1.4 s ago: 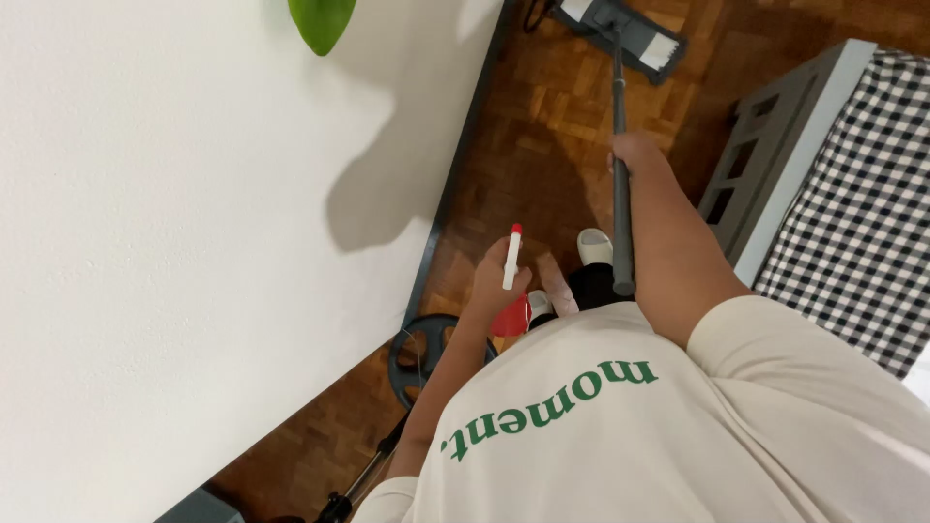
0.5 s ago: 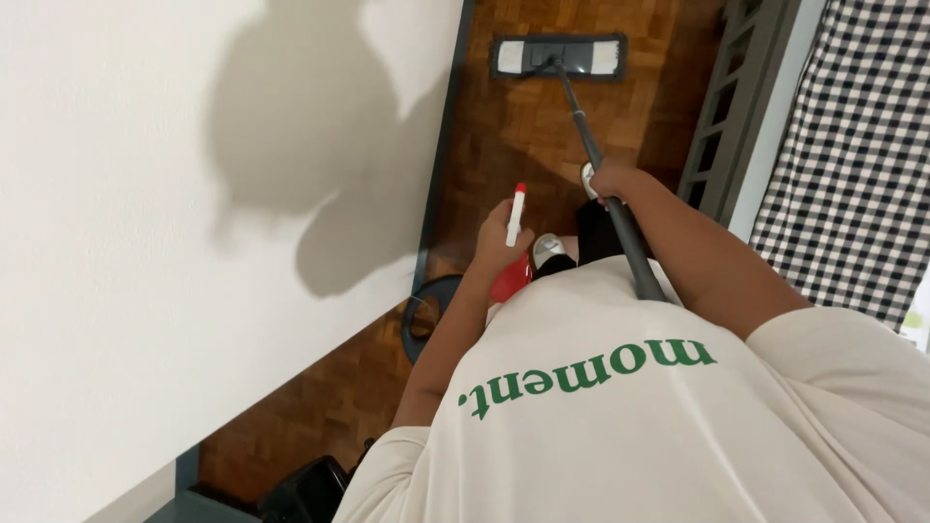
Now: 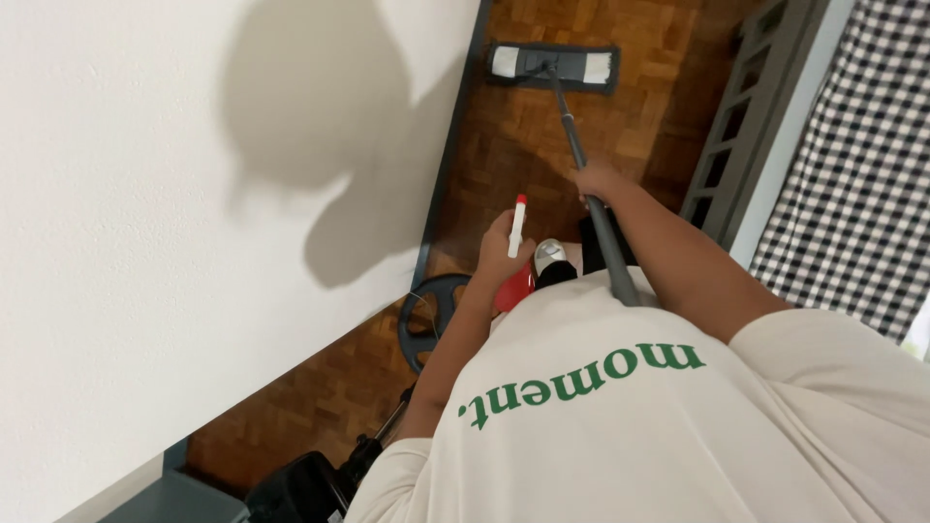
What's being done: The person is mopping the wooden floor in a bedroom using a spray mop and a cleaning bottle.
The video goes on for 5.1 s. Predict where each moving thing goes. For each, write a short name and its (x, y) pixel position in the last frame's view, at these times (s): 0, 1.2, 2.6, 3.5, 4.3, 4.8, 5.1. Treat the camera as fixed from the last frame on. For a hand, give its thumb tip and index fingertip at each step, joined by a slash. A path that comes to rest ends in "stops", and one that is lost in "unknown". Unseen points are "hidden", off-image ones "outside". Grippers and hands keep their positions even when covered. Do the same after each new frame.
gray flat mop: (567, 119) (573, 105) (614, 172) (617, 168) (659, 131) (681, 47) (694, 9)
red spray bottle with white nozzle: (514, 270) (517, 268) (565, 245) (551, 242) (541, 243) (558, 201) (577, 183)
left hand: (528, 243)/(522, 215) (532, 240)/(521, 213) (598, 219)/(596, 189) (584, 208)/(577, 204) (569, 215)/(561, 194) (584, 164)/(575, 148) (604, 146)/(591, 131)
right hand: (569, 171)/(578, 182) (601, 179)/(606, 172) (621, 240)/(621, 246) (621, 240)/(626, 244) (648, 201)/(656, 210) (671, 127)/(676, 136) (686, 78)/(689, 96)

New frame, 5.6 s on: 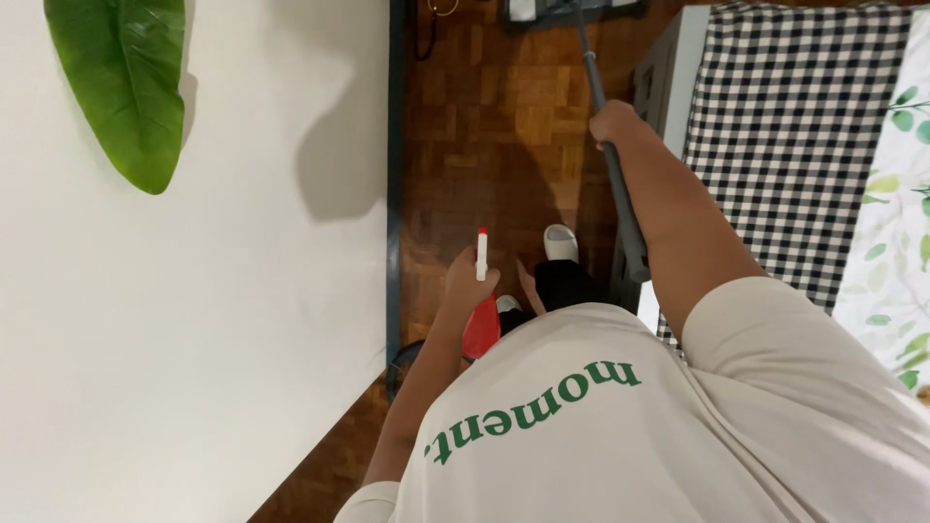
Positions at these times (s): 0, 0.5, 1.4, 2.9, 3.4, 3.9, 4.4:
gray flat mop: (589, 57) (589, 85) (554, 231) (590, 205) (596, 257) (591, 323) (587, 306)
red spray bottle with white nozzle: (481, 307) (477, 310) (421, 370) (474, 432) (494, 414) (515, 391) (511, 398)
left hand: (494, 273)/(482, 261) (498, 278)/(478, 255) (437, 346)/(438, 331) (491, 413)/(490, 387) (512, 393)/(506, 368) (538, 368)/(536, 354) (528, 380)/(522, 351)
right hand: (595, 123)/(606, 127) (592, 168)/(597, 170) (548, 299)/(562, 290) (582, 256)/(586, 263) (592, 320)/(595, 330) (598, 394)/(604, 396) (592, 369)/(600, 374)

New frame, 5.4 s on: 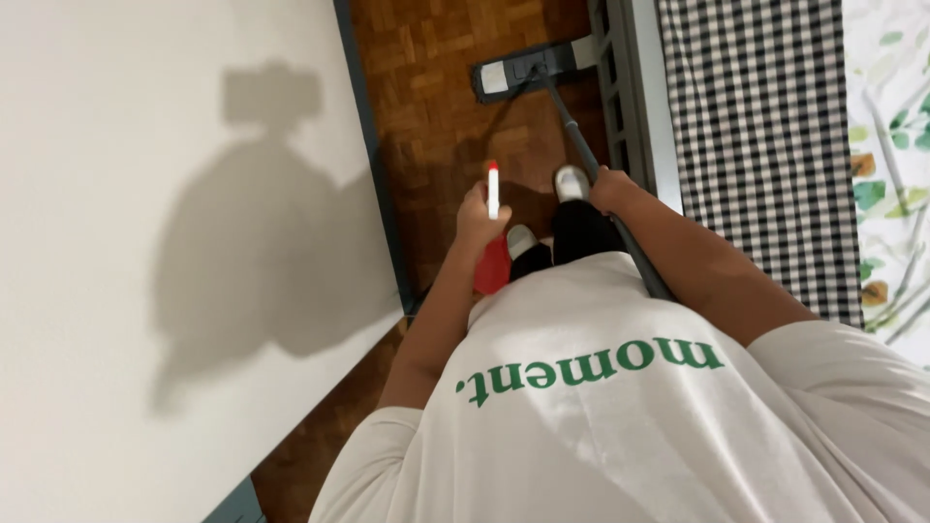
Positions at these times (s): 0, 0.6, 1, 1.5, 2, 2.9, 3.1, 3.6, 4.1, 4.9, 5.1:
gray flat mop: (571, 126) (546, 11) outside outside (523, 101) (504, 141) (490, 124) (456, 61) (445, 65) (499, 170) (513, 174)
red spray bottle with white nozzle: (493, 245) (484, 195) (506, 157) (507, 184) (503, 255) (500, 289) (497, 273) (496, 244) (504, 243) (504, 290) (501, 296)
left hand: (506, 208)/(487, 186) (486, 157)/(474, 145) (507, 117)/(491, 106) (507, 146)/(492, 135) (502, 220)/(490, 206) (492, 259)/(480, 249) (483, 244)/(471, 235) (478, 211)/(464, 211) (483, 217)/(469, 215) (492, 264)/(476, 256) (489, 270)/(474, 261)
right hand: (597, 197)/(606, 175) (580, 85)/(586, 85) (581, 45)/(581, 23) (574, 68)/(571, 32) (579, 158)/(571, 129) (568, 186)/(557, 158) (544, 164)/(547, 150) (489, 96)/(504, 88) (510, 102)/(496, 81) (567, 196)/(564, 187) (579, 198)/(582, 191)

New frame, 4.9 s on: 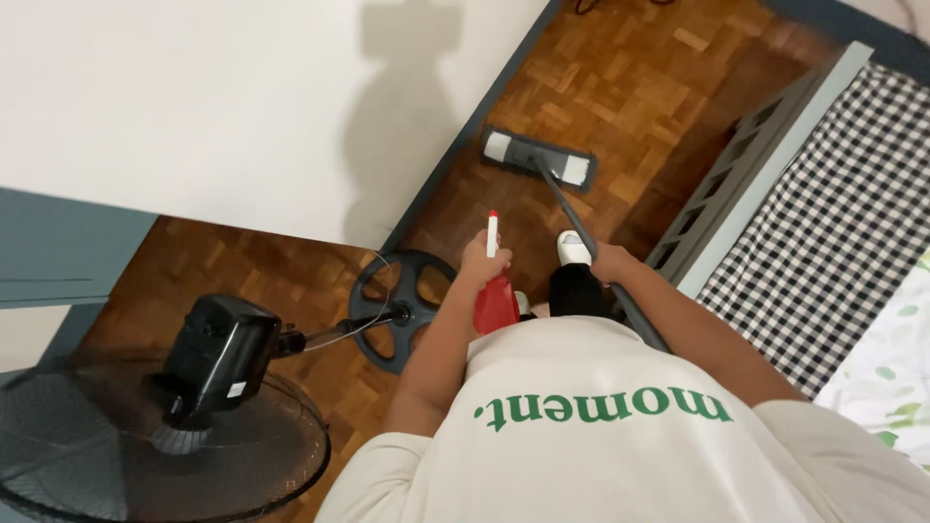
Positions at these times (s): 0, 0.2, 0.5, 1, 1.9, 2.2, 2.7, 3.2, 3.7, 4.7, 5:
gray flat mop: (565, 206) (574, 217) (575, 230) (569, 220) (580, 200) (589, 181) (601, 133) (636, 96) (619, 73) (539, 207) (530, 226)
red spray bottle with white nozzle: (494, 285) (489, 286) (488, 288) (488, 286) (517, 268) (529, 251) (540, 226) (540, 226) (526, 254) (472, 309) (473, 315)
left hand: (505, 257)/(498, 243) (500, 258)/(494, 244) (501, 259)/(498, 244) (505, 251)/(503, 242) (541, 238)/(536, 233) (551, 217)/(540, 212) (554, 187)/(538, 181) (550, 186)/(535, 182) (533, 221)/(520, 218) (483, 278)/(479, 267) (488, 283)/(482, 270)
right hand: (594, 267)/(596, 261) (603, 276)/(607, 274) (598, 300)/(604, 270) (586, 284)/(591, 261) (604, 271)/(604, 250) (611, 245)/(613, 243) (628, 184)/(629, 197) (644, 153)/(651, 148) (609, 131)/(617, 123) (557, 269)/(562, 250) (556, 292)/(555, 261)

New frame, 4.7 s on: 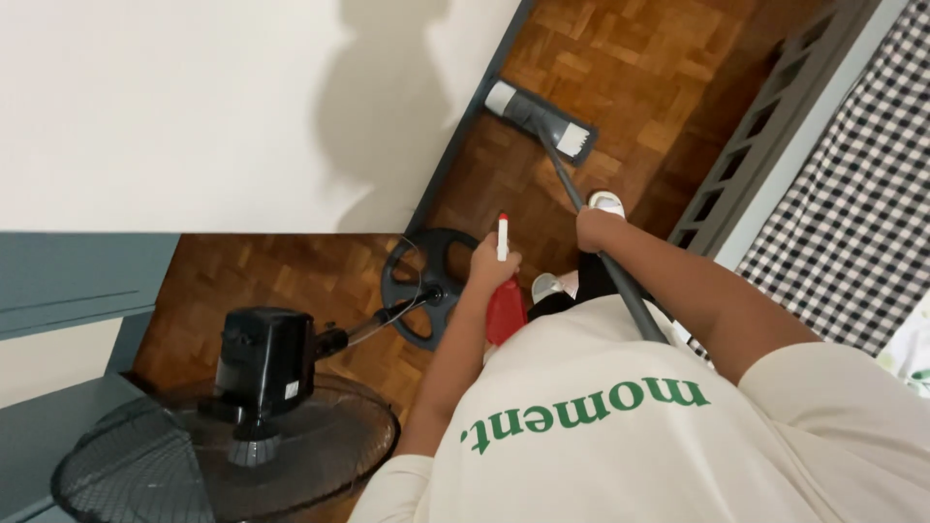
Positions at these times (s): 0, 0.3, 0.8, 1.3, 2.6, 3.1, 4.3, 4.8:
gray flat mop: (562, 174) (555, 196) (566, 184) (605, 129) (638, 148) (632, 205) (668, 91) (663, 83)
red spray bottle with white nozzle: (504, 292) (506, 297) (517, 286) (553, 235) (543, 256) (518, 290) (573, 228) (548, 260)
left hand: (512, 259)/(507, 248) (518, 263)/(510, 250) (524, 252)/(518, 241) (564, 201)/(557, 191) (563, 228)/(558, 214) (538, 264)/(537, 246) (594, 197)/(573, 171) (562, 229)/(546, 206)
right hand: (588, 239)/(591, 217) (590, 263)/(585, 230) (593, 236)/(590, 221) (633, 192)/(638, 198) (643, 215)/(647, 213) (626, 278)/(627, 269) (665, 152)/(669, 164) (657, 139)/(659, 143)

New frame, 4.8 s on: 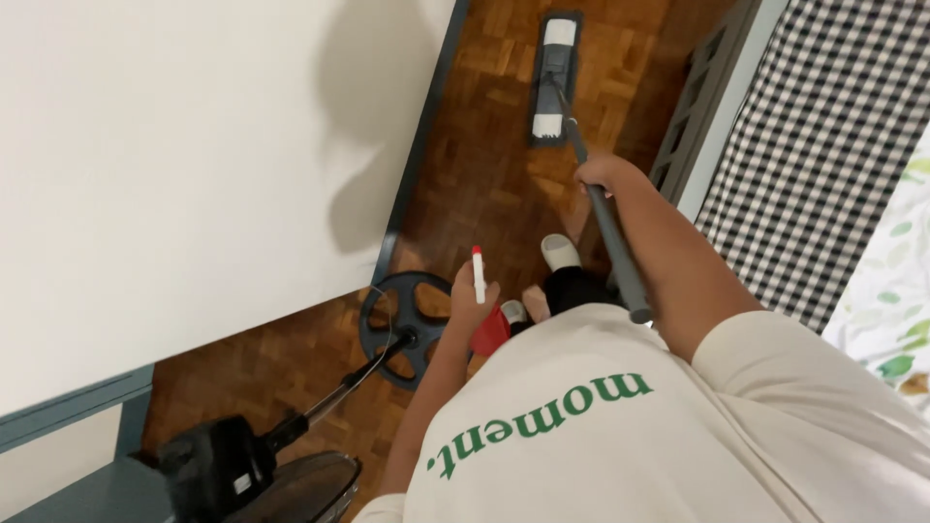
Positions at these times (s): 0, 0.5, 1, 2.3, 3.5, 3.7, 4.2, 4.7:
gray flat mop: (573, 125) (555, 218) (558, 239) (559, 253) (559, 268) (561, 275) (565, 224) (581, 114)
red spray bottle with white nozzle: (487, 315) (468, 342) (456, 352) (461, 344) (470, 351) (470, 347) (465, 347) (473, 327)
left hand: (494, 285)/(478, 263) (483, 316)/(472, 292) (473, 328)/(465, 305) (480, 321)/(472, 291) (493, 325)/(490, 308) (493, 323)/(491, 302) (481, 319)/(484, 305) (487, 299)/(483, 286)
right hand: (577, 178)/(582, 179) (569, 263)/(570, 268) (564, 296)/(574, 298) (564, 314)/(571, 316) (562, 336)/(571, 333) (562, 352)/(583, 336) (572, 297)/(581, 285) (576, 191)/(590, 170)

